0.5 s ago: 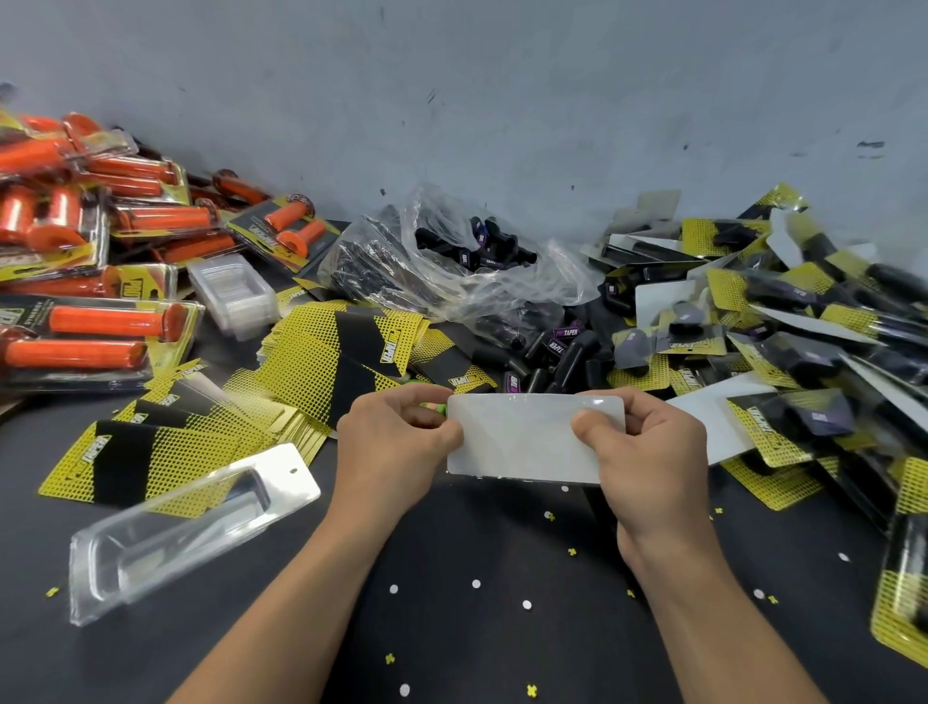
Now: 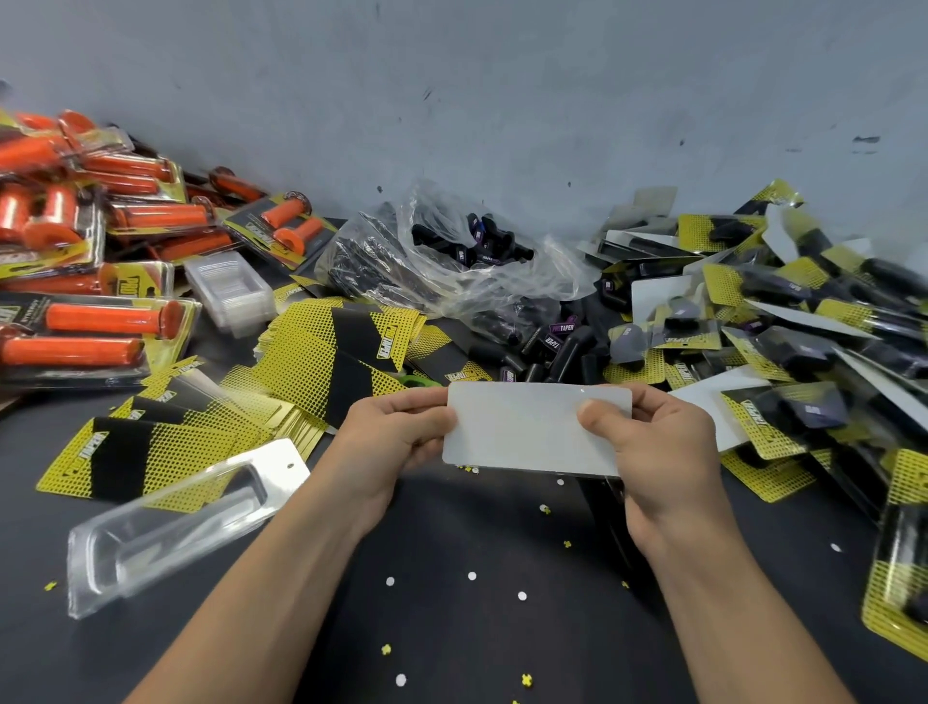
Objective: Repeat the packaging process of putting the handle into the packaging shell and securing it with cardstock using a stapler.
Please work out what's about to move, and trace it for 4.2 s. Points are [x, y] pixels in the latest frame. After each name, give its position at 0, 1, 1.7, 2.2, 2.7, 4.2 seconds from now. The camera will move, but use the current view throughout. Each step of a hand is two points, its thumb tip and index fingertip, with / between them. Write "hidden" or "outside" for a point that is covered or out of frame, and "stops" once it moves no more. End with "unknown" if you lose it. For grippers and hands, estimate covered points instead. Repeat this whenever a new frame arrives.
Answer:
yellow carded blister pack with black handle: [536, 428] [474, 407] [472, 398] [441, 372] [442, 365] [484, 372]
black stapler: [610, 517] [610, 517] [606, 501] [553, 497] [514, 537] [534, 501]
left hand: [453, 422]/[463, 401] [460, 406]/[470, 399] [463, 406]/[452, 389] [434, 385]/[431, 370] [430, 380]/[430, 363] [468, 401]/[481, 371]
right hand: [575, 409]/[582, 402] [502, 458]/[501, 457] [609, 430]/[651, 445] [519, 454]/[550, 476] [475, 584]/[505, 484] [487, 506]/[498, 453]

